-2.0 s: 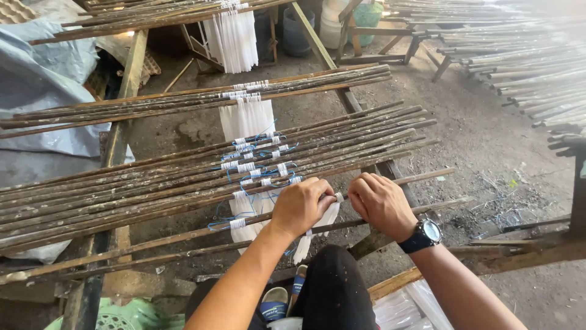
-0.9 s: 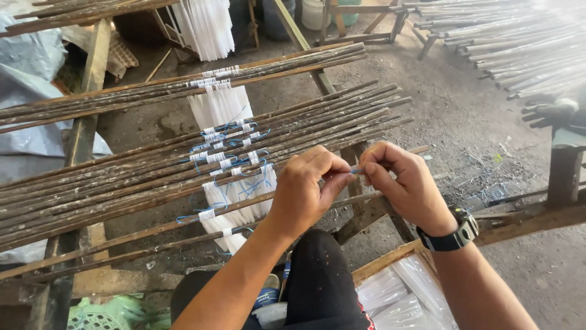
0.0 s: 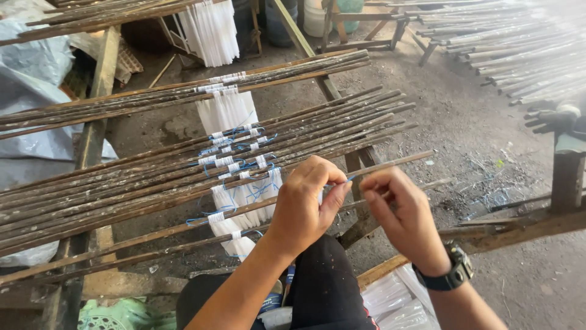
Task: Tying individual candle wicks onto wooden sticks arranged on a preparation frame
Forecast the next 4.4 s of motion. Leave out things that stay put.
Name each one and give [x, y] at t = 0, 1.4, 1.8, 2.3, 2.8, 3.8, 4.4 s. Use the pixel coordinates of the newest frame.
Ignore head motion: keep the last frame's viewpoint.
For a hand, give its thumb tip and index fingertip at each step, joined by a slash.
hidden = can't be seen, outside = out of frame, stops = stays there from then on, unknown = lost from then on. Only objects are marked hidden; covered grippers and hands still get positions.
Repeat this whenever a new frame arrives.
blue tying string: [349, 181] [362, 212] [364, 212] [354, 210] [344, 208] [337, 203] [338, 205]
left hand: [348, 181]/[344, 184] [360, 210]/[354, 212] [363, 210]/[357, 212] [350, 206]/[353, 211] [340, 205]/[341, 213] [337, 199]/[339, 208] [337, 200]/[337, 207]
right hand: [367, 192]/[365, 188] [365, 217]/[364, 224] [368, 219]/[367, 225] [348, 216]/[355, 218] [344, 206]/[351, 205] [339, 208]/[340, 204] [342, 203]/[342, 206]

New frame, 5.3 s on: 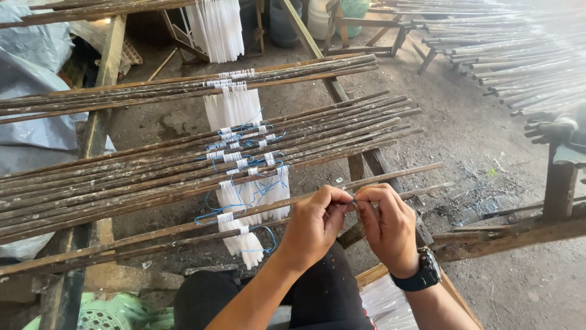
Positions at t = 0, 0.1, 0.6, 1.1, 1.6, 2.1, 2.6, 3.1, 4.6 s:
light brown wooden stick: [222, 218] [222, 218] [222, 218] [222, 218] [225, 227] [224, 227] [225, 225] [225, 224] [227, 190]
blue tying string: [353, 203] [353, 203] [355, 193] [349, 186] [348, 184] [342, 177] [341, 188] [344, 176] [327, 171]
small bundle of white candles: hidden hidden hidden [317, 222] [316, 228] [318, 226] [316, 225] [317, 229] [307, 196]
left hand: [347, 203]/[352, 200] [347, 204]/[351, 199] [344, 199]/[347, 203] [300, 195]/[295, 183] [223, 217]/[213, 215] [225, 217]/[212, 216] [232, 219]/[214, 221] [234, 225]/[219, 227] [200, 221]/[190, 233]
right hand: [362, 197]/[359, 203] [360, 199]/[360, 204] [371, 190]/[362, 187] [336, 183]/[333, 188] [328, 184]/[322, 195] [326, 177]/[322, 191] [352, 169]/[345, 171] [366, 169]/[363, 128] [316, 209]/[321, 194]

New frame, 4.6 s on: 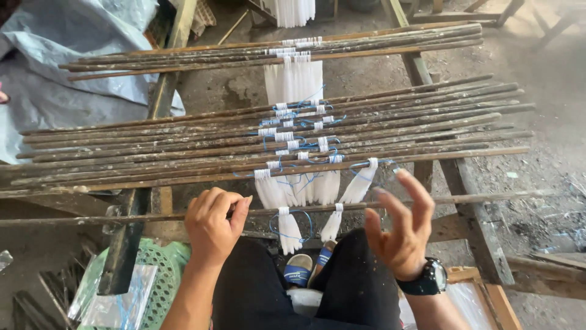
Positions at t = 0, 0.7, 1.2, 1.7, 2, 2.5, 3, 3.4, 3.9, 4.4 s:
dark wax-speckled wooden stick: [283, 211] [281, 208] [280, 205] [285, 183] [284, 190] stops
long brown wooden stick: [279, 60] [294, 56] [297, 51] [263, 108] [191, 230] [284, 218] [282, 224] [279, 235] stops
thin bundle of white candles: [331, 225] [331, 225] [337, 211] [329, 207] stops
bunch of white candles on looped wicks: hidden [312, 84] [312, 76] [248, 46] [254, 286] [309, 219] [303, 240] [309, 240] [338, 257] [330, 246]
left hand: [249, 197]/[238, 206] [279, 71]/[272, 55] [273, 57]/[263, 52] [174, 6]/outside [171, 184]/[138, 199] [260, 220]/[249, 216] [264, 228]/[251, 219] [266, 229]/[250, 220] stops
right hand: [374, 210]/[383, 193] [365, 207]/[386, 194] [366, 206]/[385, 191] [370, 183]/[391, 168] [387, 231]/[396, 205] [409, 216]/[398, 206] [396, 214]/[387, 205] [332, 238]/[334, 222] [332, 235]/[338, 226] [318, 238]/[323, 233]

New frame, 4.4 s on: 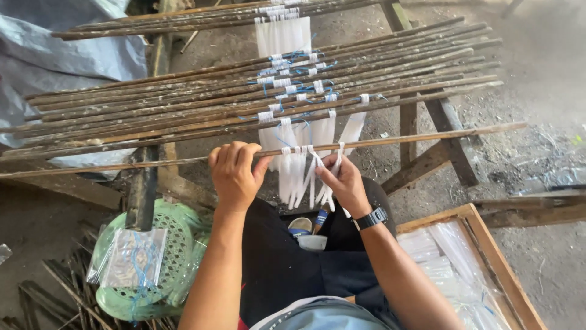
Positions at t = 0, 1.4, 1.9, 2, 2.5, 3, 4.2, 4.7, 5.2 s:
bunch of white candles on looped wicks: [328, 182] [330, 180] [334, 183] [331, 180] [329, 176] [334, 195] [345, 185] [360, 157] [360, 157]
right hand: [317, 170]/[321, 167] [320, 157]/[322, 159] [317, 165]/[320, 165] [327, 152]/[324, 151] [330, 157]/[327, 163] [336, 183]/[327, 168] [340, 177]/[340, 164] [379, 173]/[387, 161] [391, 301]/[376, 309]

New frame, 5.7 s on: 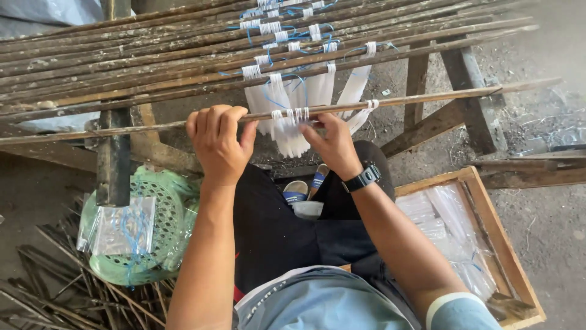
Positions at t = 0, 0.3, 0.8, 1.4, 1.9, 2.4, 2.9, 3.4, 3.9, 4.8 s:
dark wax-speckled wooden stick: [275, 78] [275, 78] [275, 78] [275, 78] [275, 78] [275, 78] [279, 65] [298, 33] [262, 34] [274, 89]
thin bundle of white candles: [323, 92] [323, 92] [323, 92] [323, 92] [323, 92] [323, 92] [334, 85] [360, 75] [445, 40] [540, 148]
left hand: [262, 119]/[244, 113] [265, 117]/[246, 111] [266, 115]/[247, 110] [262, 117]/[244, 113] [260, 116]/[245, 113] [246, 99]/[239, 96] [242, 82]/[233, 71] [261, 51]/[241, 47] [229, 45]/[210, 41] [267, 121]/[251, 104]
right hand: [302, 127]/[307, 118] [313, 123]/[315, 119] [326, 124]/[324, 124] [326, 146]/[319, 129] [330, 139]/[328, 129] [406, 122]/[406, 111] [360, 88]/[364, 77] [380, 13]/[395, 16] outside outside

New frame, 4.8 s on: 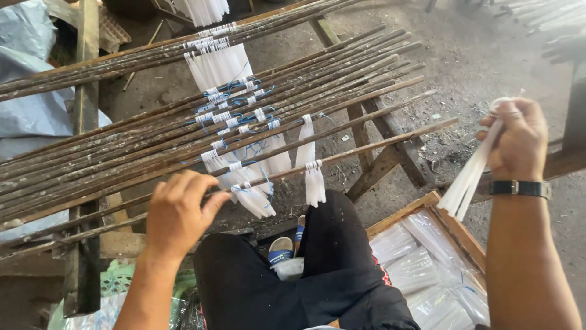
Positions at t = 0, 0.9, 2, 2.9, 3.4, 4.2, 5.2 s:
long brown wooden stick: [238, 187] [231, 184] [222, 174] [232, 191] [243, 183] [253, 182] [259, 175]
thin bundle of white candles: [472, 170] [470, 165] [442, 162] [294, 197] [295, 207] [286, 201] [286, 201]
bunch of white candles on looped wicks: [315, 185] [329, 180] [304, 172] [289, 198] [287, 210] [283, 204] [283, 204]
left hand: [231, 197]/[214, 185] [228, 191]/[216, 188] [219, 183]/[205, 180] [222, 204]/[212, 194] [255, 195]/[247, 199] [257, 195]/[255, 188] [147, 304]/[143, 304]
right hand: [508, 103]/[504, 103] [508, 98]/[509, 101] [511, 73]/[561, 64] [289, 174]/[288, 180] [296, 182]/[296, 179] [232, 113]/[217, 105] unknown

